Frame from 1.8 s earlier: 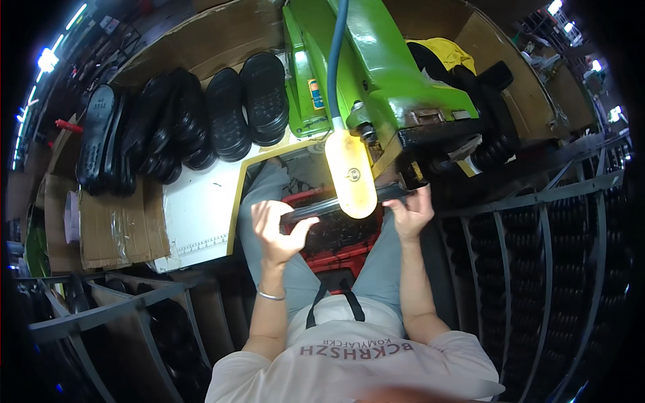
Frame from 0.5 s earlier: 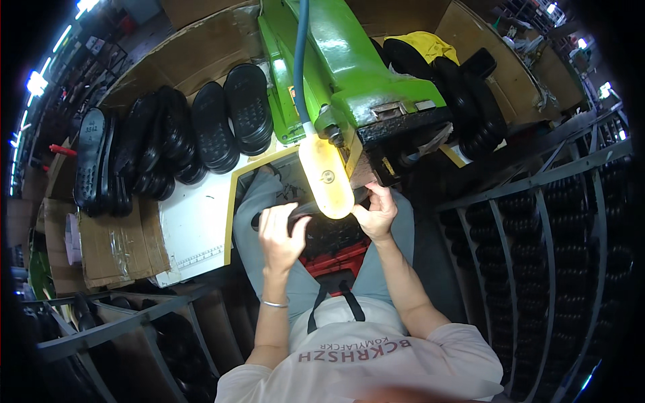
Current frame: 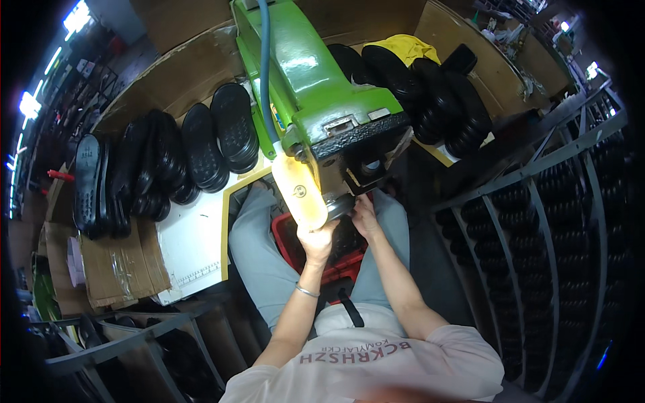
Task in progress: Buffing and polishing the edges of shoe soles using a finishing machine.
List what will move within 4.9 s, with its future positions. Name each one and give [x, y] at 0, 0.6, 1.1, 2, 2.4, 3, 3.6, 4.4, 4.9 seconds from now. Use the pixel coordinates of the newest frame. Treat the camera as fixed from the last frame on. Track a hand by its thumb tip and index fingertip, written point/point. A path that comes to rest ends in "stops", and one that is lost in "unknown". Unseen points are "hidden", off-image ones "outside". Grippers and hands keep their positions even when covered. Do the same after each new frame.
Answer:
black shoe sole: [338, 207] [349, 202] [342, 218] [318, 220] [194, 161] [197, 143] stops
black shoe sole: [127, 161] [127, 161] [127, 161] [127, 161] [127, 161] [126, 167] [256, 266] [305, 216] [301, 222]
left hand: [336, 219]/[320, 206] [308, 230]/[291, 213] [342, 239]/[311, 214] [290, 246]/[267, 224] [178, 207]/[166, 202] [141, 194]/[136, 178] [237, 316]/[219, 300] [281, 237]/[262, 226] [283, 241]/[272, 231]
right hand: [349, 202]/[349, 186] [383, 192]/[407, 178] [337, 220]/[334, 206] [379, 206]/[388, 186] [358, 225]/[359, 215] [358, 222]/[358, 217] [344, 230]/[340, 207] [363, 194]/[384, 162] [319, 217]/[350, 183]

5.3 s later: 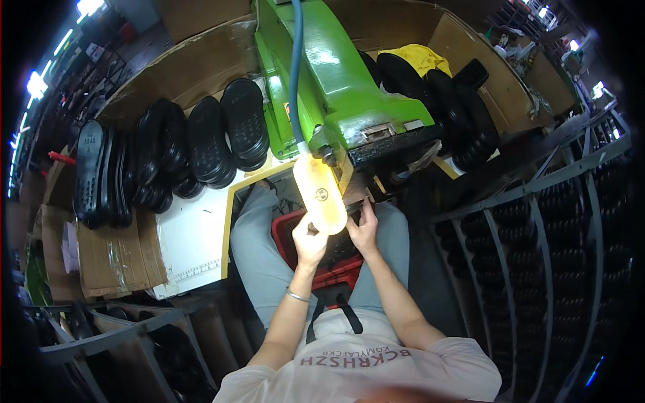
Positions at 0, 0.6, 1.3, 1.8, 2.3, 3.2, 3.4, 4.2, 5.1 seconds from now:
black shoe sole: [343, 214] [369, 204] [325, 222] [388, 200] [318, 225] [351, 211] [357, 211] [315, 230] [360, 238]
left hand: [333, 222]/[328, 213] [349, 221]/[335, 206] [279, 246]/[259, 232] [343, 214]/[332, 211] [281, 248]/[263, 247] [344, 222]/[331, 209] [347, 222]/[331, 210] [245, 237]/[264, 240] [350, 243]/[344, 236]
right hand: [337, 218]/[357, 189] [399, 198]/[416, 183] [369, 214]/[398, 188] [424, 190]/[451, 172] [358, 218]/[383, 192] [350, 219]/[352, 204] [379, 210]/[387, 199] [349, 224]/[359, 209] [374, 242]/[364, 215]

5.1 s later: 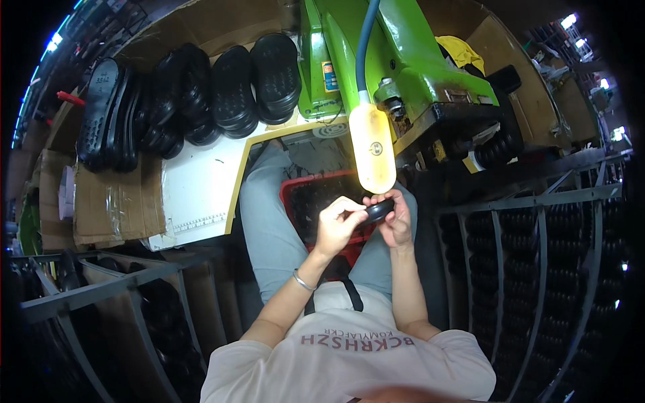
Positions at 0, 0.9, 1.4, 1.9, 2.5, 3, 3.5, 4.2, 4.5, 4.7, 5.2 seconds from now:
black shoe sole: [376, 212] [282, 56] [274, 66] stops
black shoe sole: [165, 91] [165, 91] [152, 123] [359, 203] [339, 186] [334, 189] [367, 187] [384, 183] [391, 182] [382, 181] [330, 191]
left hand: [365, 215]/[360, 207] [222, 159]/[216, 156] [157, 171]/[139, 165] [322, 243]/[308, 219] [311, 202]/[294, 187] [324, 202]/[314, 190] [363, 192]/[353, 177] [355, 193]/[341, 174] [373, 189]/[357, 172] [346, 190]/[330, 182] [269, 206]/[259, 196]
right hand: [391, 218]/[383, 189] [287, 115]/[274, 107] [294, 136]/[287, 114] [406, 195]/[430, 166] [394, 175]/[434, 149] [352, 187]/[384, 171] [369, 199]/[374, 183] [409, 189]/[425, 174] [414, 188]/[430, 176] [419, 181]/[441, 166] [376, 189]/[406, 161]

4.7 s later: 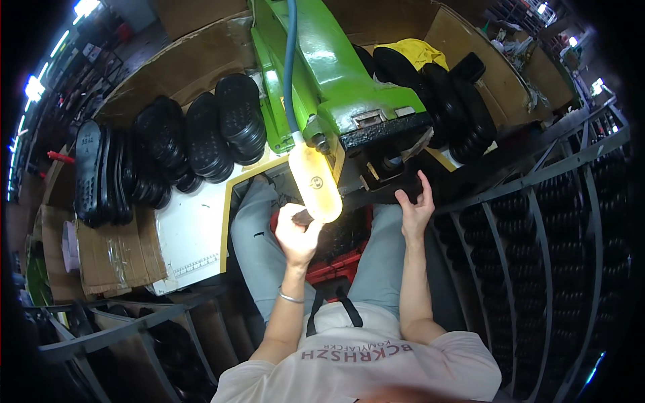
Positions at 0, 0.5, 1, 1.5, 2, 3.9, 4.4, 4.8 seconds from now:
black shoe sole: [358, 199] [309, 219] [337, 204] [355, 203] [314, 216] [349, 202] [339, 234] [350, 227]
left hand: [323, 216]/[306, 210] [255, 241]/[246, 234] [319, 218]/[309, 203] [345, 215]/[333, 202] [267, 247]/[271, 208] [300, 228]/[289, 218] [324, 226]/[327, 230] [300, 222]/[300, 224]
right hand: [396, 192]/[416, 173] [352, 209]/[375, 177] [338, 212]/[353, 187] [374, 202]/[379, 194] [356, 208]/[378, 192] [393, 193]/[408, 174] [333, 249]/[339, 222] [398, 226]/[391, 199]

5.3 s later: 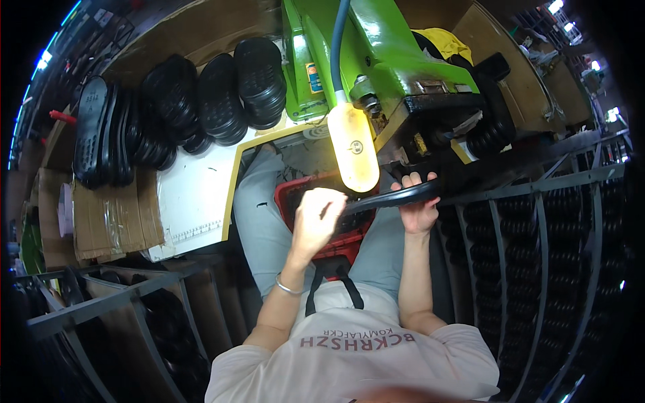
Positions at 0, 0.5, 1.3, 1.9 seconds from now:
black shoe sole: [383, 199] [368, 207] [185, 122] [204, 95]
black shoe sole: [171, 91] [171, 91] [171, 91] [164, 105]
left hand: [341, 202]/[340, 200] [306, 194]/[307, 196] [170, 132]/[164, 123] [135, 147]/[138, 145]
right hand: [439, 204]/[431, 175] [429, 210]/[424, 180] [251, 167]/[244, 159] [239, 165]/[226, 141]

